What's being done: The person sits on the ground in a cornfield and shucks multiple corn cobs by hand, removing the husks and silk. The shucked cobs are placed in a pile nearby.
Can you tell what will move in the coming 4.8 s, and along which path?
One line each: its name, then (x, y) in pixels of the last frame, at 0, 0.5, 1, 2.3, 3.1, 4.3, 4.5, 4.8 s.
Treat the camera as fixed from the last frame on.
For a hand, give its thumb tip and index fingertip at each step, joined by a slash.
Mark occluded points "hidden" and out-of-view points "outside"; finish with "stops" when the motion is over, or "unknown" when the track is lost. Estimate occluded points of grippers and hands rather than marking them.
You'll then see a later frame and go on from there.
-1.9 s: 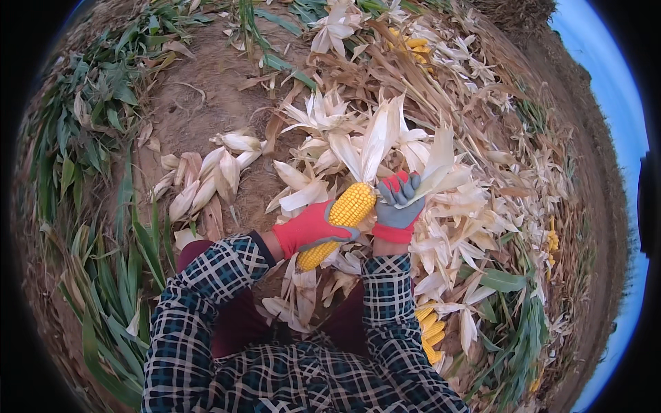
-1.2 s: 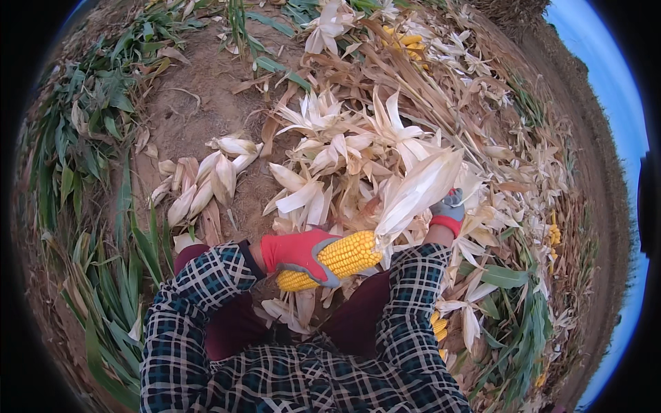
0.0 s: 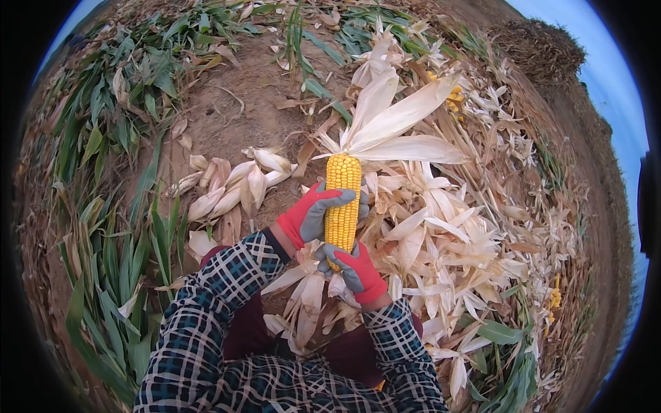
yellow corn cob: (342, 210) (344, 233) (361, 246) (390, 232) outside hidden hidden hidden
bunch of dry husk leaves: (387, 119) (394, 127) (440, 180) hidden hidden hidden hidden hidden
left hand: (352, 194)/(360, 187) (357, 218)/(369, 224) (364, 266)/(358, 246) (369, 263)/(379, 225) (327, 190)/(336, 182) (216, 247)/(210, 250) (232, 240)/(225, 233) (252, 205)/(252, 207)
right hand: (328, 247)/(324, 241) (414, 211)/(422, 196) (419, 200)/(407, 200) (405, 234)/(389, 216) outside/(382, 411) (354, 305)/(348, 307) (346, 317)/(347, 303) (343, 317)/(348, 295)

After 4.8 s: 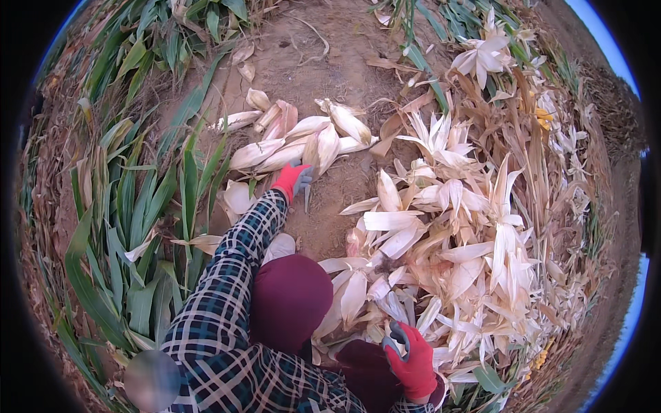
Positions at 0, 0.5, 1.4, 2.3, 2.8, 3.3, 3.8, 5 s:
large ear of corn in pale husk: (352, 145) (352, 145) (394, 228) (482, 321) (488, 322) (477, 313) (484, 292) (442, 212)
pale pinkish corn husk: (326, 148) (383, 241) (377, 264) stops
left hand: (310, 168)/(308, 169) (344, 191)/(341, 172) (360, 222)/(379, 197) (443, 334)/(455, 294) (439, 332)/(453, 296) (426, 326)/(452, 279) (463, 281)/(461, 286) (446, 216)/(446, 218)
right hand: (385, 348)/(398, 326) (392, 350)/(407, 324) (423, 334)/(435, 312) (506, 307)/(493, 283) (509, 306)/(514, 284) (493, 311)/(490, 307) (514, 309)/(504, 304) (429, 279)/(449, 248)

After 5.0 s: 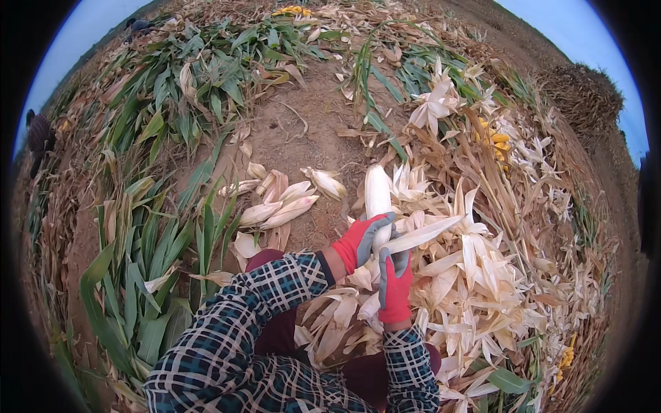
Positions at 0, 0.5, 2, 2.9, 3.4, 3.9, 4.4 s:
large ear of corn in pale husk: (378, 206) (388, 217) (417, 258) (406, 253) (415, 260) (406, 226) (387, 261)
left hand: (389, 215)/(393, 219) (398, 229)/(397, 225) (402, 285)/(404, 256) (382, 268)/(395, 235) (405, 267)/(419, 270) (385, 210)/(412, 232) (403, 241)/(410, 252)
right hand: (384, 255)/(397, 236) (420, 249)/(402, 257) (448, 247)/(446, 239) (452, 257)/(449, 251) (463, 259)/(457, 248) (434, 259)/(430, 256) (412, 277)/(408, 275)

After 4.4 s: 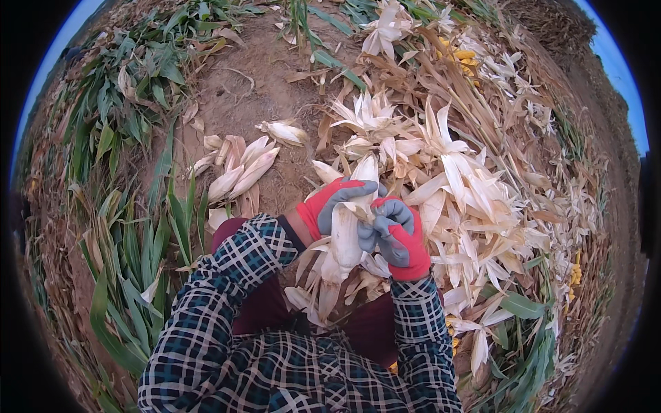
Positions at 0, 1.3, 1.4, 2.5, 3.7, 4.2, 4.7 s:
large ear of corn in pale husk: (354, 201) (324, 171) (321, 171) (370, 165) (345, 138) (389, 188) (387, 210)
left hand: (367, 175)/(380, 185) (313, 127)/(324, 134) (314, 130)/(325, 137) (366, 169)/(395, 170) (350, 164)/(365, 148) (372, 221)/(382, 185) (359, 236)/(381, 200)
right hand: (383, 216)/(379, 214) (324, 213)/(311, 191) (324, 213)/(312, 190) (433, 209)/(428, 226) (432, 198)/(447, 178) (426, 191)/(431, 170) (436, 202)/(428, 187)

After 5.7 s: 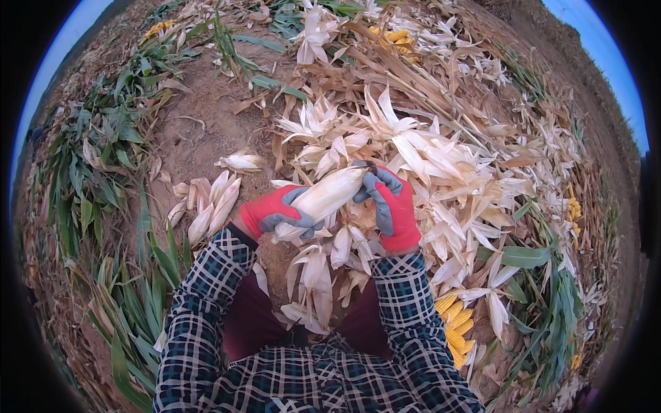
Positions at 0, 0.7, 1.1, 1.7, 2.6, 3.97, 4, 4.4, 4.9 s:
large ear of corn in pale husk: (323, 199) (319, 181) (323, 180) (309, 196) (264, 156) (329, 176) stops
left hand: (306, 224)/(327, 204) (322, 191)/(328, 170) (301, 167)/(339, 169) (318, 166)/(319, 157) (257, 128)/(252, 126) (307, 176)/(308, 162) (306, 176)/(308, 163) (302, 178)/(303, 176) (300, 167)/(300, 179)
right hand: (366, 176)/(357, 168) (362, 167)/(352, 161) (364, 177)/(352, 176) (336, 170)/(327, 173) (346, 216)/(349, 198) (321, 218)/(346, 184) (321, 218)/(346, 184) (322, 216)/(345, 183) (317, 221)/(321, 203)

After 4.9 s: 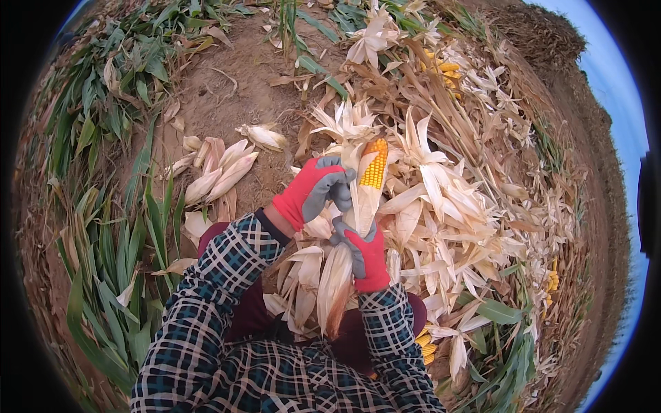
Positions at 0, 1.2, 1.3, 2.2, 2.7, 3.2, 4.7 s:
large ear of corn in pale husk: (369, 186) (371, 194) (370, 198) (376, 211) (365, 209) (355, 215) (357, 203)
left hand: (350, 171)/(345, 182) (371, 235)/(364, 248) (369, 243)/(363, 252) (360, 196)/(363, 186) (363, 197)/(364, 171) (352, 197)/(348, 190) (351, 211)/(372, 179)
right hand: (344, 229)/(350, 211) (383, 214)/(362, 204) (372, 216)/(357, 210) (352, 229)/(370, 205) (339, 228)/(362, 204) (335, 236)/(355, 210) (390, 207)/(387, 197)

